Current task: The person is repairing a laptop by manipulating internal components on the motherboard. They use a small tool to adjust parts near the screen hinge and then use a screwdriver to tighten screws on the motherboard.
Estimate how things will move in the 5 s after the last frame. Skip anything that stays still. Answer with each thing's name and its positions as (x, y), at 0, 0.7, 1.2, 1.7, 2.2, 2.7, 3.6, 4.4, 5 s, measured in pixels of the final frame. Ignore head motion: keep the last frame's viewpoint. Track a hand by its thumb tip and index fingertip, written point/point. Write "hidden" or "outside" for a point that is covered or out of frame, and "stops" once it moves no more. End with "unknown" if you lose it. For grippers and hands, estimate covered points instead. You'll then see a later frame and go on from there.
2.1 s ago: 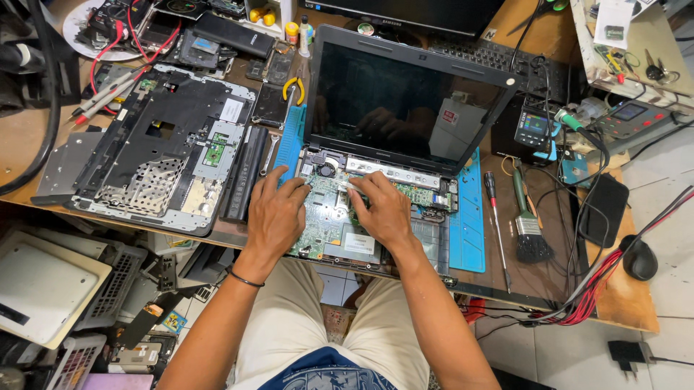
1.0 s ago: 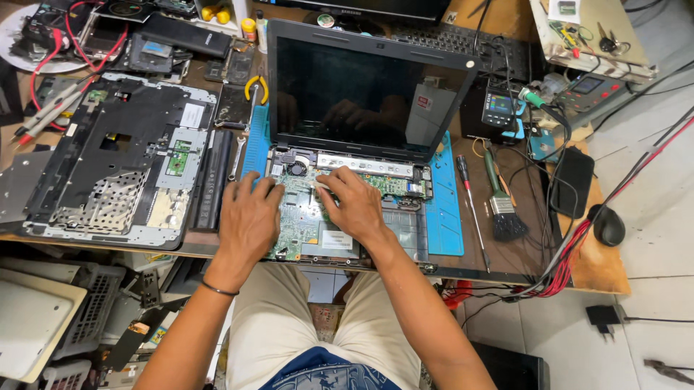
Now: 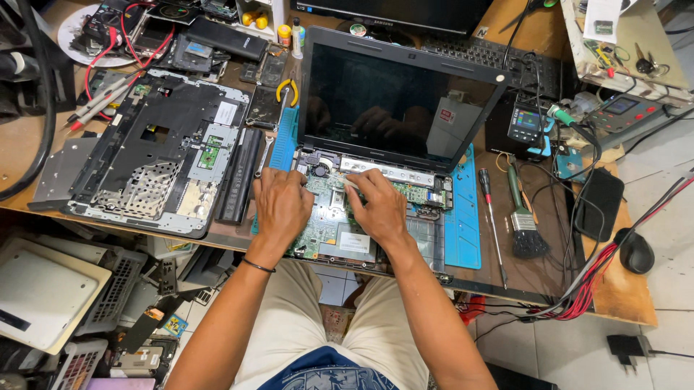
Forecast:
black laptop screen lid: (395, 100) (395, 100) (395, 100) (395, 100) (395, 100) (395, 100) (377, 107) (389, 160) (389, 160)
metal tweezers: (347, 182) (344, 185) (334, 183) (331, 182) (329, 181) (387, 217) (408, 224) stops
right hand: (347, 186)/(345, 179) (346, 190)/(343, 181) (339, 188)/(335, 180) (332, 188)/(331, 179) (329, 187)/(329, 178) (394, 223)/(396, 215) (447, 105)/(454, 77) (533, 189)/(542, 177) (459, 122)/(454, 116)

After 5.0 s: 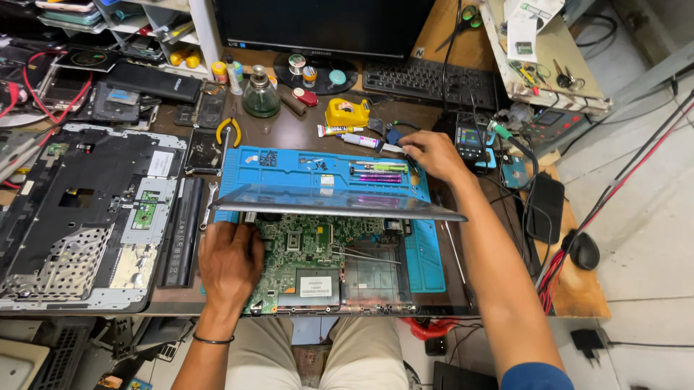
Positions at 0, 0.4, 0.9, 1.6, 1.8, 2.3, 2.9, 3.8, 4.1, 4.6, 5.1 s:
small wooden-handled cleaning brush: (480, 219) (480, 219) (480, 219) (480, 219) (480, 219) (480, 219) (430, 162) (336, 56) (291, 68) (283, 77) (282, 72)
right hand: (405, 147)/(399, 141) (393, 169)/(394, 167) (421, 169)/(421, 167) (419, 203)/(396, 192) (424, 209)/(402, 189) (495, 217)/(490, 214) (479, 208)/(485, 209) (347, 67)/(347, 51) (305, 74)/(305, 69) (297, 83)/(294, 75) (296, 80)/(293, 73)

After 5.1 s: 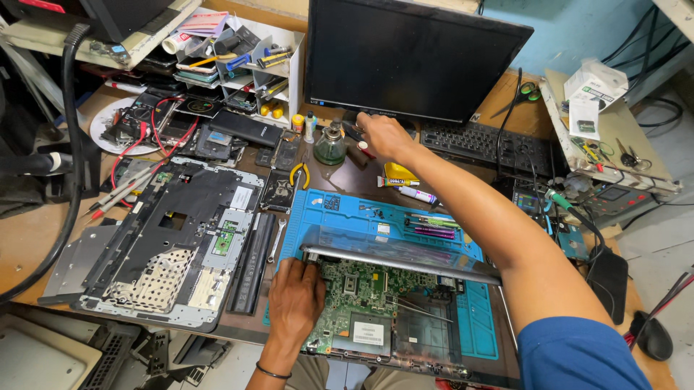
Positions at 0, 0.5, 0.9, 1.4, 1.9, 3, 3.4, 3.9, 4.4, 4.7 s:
small wooden-handled cleaning brush: (354, 128) (352, 126) (351, 127) (364, 124) (450, 160) (338, 268) (340, 272) (341, 278) (522, 305) (467, 270)
left hand: (317, 278)/(314, 280) (316, 278)/(314, 279) (316, 278)/(314, 280) (315, 277)/(313, 279) (317, 279)/(311, 275) (316, 278)/(316, 269) (316, 281)/(316, 278) (315, 281)/(317, 276) (311, 282)/(309, 269) (312, 278)/(310, 258)
right hand: (366, 136)/(364, 129) (368, 133)/(365, 126) (366, 135)/(360, 126) (382, 128)/(374, 136) (482, 166)/(464, 150) (358, 290)/(344, 271) (362, 285)/(349, 273) (358, 285)/(350, 282) (513, 316)/(531, 290) (486, 271)/(479, 260)

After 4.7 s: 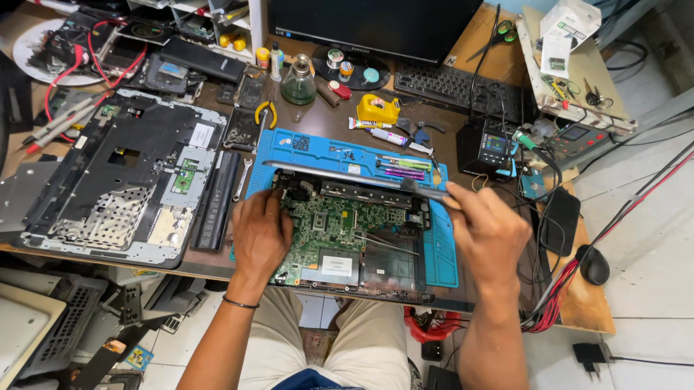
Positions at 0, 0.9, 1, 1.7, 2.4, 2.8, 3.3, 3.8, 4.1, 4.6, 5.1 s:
black laptop screen lid: (363, 181) (369, 128) (378, 131) stops
metal tweezers: (388, 244) (388, 244) (388, 244) (388, 244) (383, 238) (429, 230) (452, 255) stops
small wooden-handled cleaning brush: (436, 195) (459, 104) (495, 135) (485, 211) (477, 227) stops
left hand: (283, 212)/(281, 192) (279, 207)/(280, 189) (277, 205)/(279, 187) (282, 207)/(284, 192) (278, 207)/(281, 192) (279, 208)/(281, 192) (281, 206)/(283, 191) (280, 208)/(284, 192) (278, 205)/(281, 187) (265, 201)/(273, 181) (262, 199)/(270, 176)
right hand: (454, 197)/(448, 186) (450, 116)/(458, 88) (483, 145)/(488, 123) (487, 225)/(494, 227) (396, 247)/(394, 234) (430, 247)/(434, 244) (440, 243)/(431, 233) (409, 232)/(395, 225) (409, 237)/(396, 224) (387, 243)/(369, 230) (381, 242)/(366, 235)

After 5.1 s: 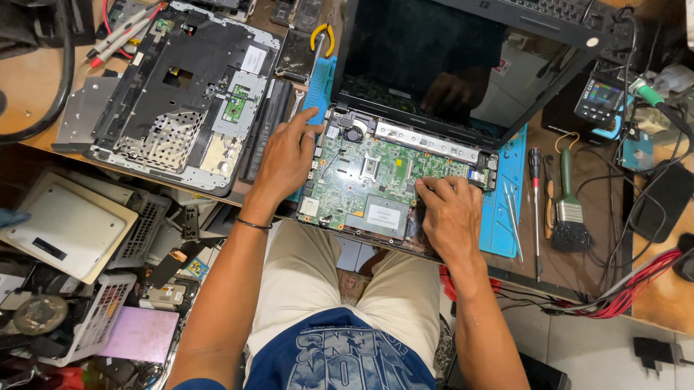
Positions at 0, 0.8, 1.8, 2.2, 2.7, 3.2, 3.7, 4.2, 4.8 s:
long screwdriver with red and black handle: (537, 209) (537, 209) (537, 209) (586, 189) (461, 156) (457, 177) (460, 177) (459, 178) (459, 170)
left hand: (308, 135)/(318, 110) (340, 165)/(334, 118) (323, 158)/(323, 121) (320, 159)/(329, 147) (323, 148)/(327, 135) (335, 140)/(346, 129) (344, 139)/(344, 135) (356, 161)/(370, 152) (379, 165)/(382, 163)
right hand: (432, 198)/(416, 188) (571, 227)/(574, 211) (539, 256)/(542, 258) (508, 233)/(521, 215) (398, 158)/(398, 150) (401, 164)/(401, 158) (401, 167)/(402, 161) (403, 170)/(401, 163) (410, 166)/(406, 162)

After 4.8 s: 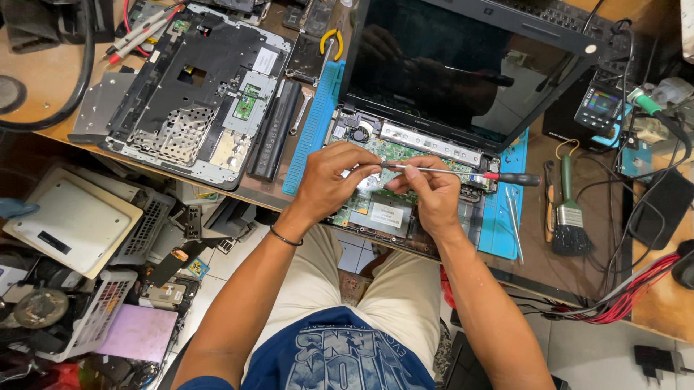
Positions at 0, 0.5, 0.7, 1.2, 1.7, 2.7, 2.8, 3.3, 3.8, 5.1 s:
long screwdriver with red and black handle: (458, 173) (472, 170) (475, 175) (467, 174) (464, 171) (459, 168) (464, 172) (456, 200) (426, 207) (366, 200)
left hand: (380, 165)/(383, 163) (366, 155)/(363, 146) (367, 168)/(361, 160) (371, 171)/(365, 168) (369, 173)/(365, 172) (314, 199)/(330, 191) (313, 199)/(329, 190) (327, 215)/(335, 197) (346, 231)/(335, 198) (361, 229)/(353, 210)
right hand: (410, 168)/(406, 165) (423, 166)/(421, 165) (423, 167)/(422, 165) (414, 173)/(415, 167) (408, 172)/(409, 168) (401, 182)/(405, 173) (404, 186)/(406, 178) (389, 212)/(391, 205) (369, 219)/(371, 215) (344, 213)/(355, 211)

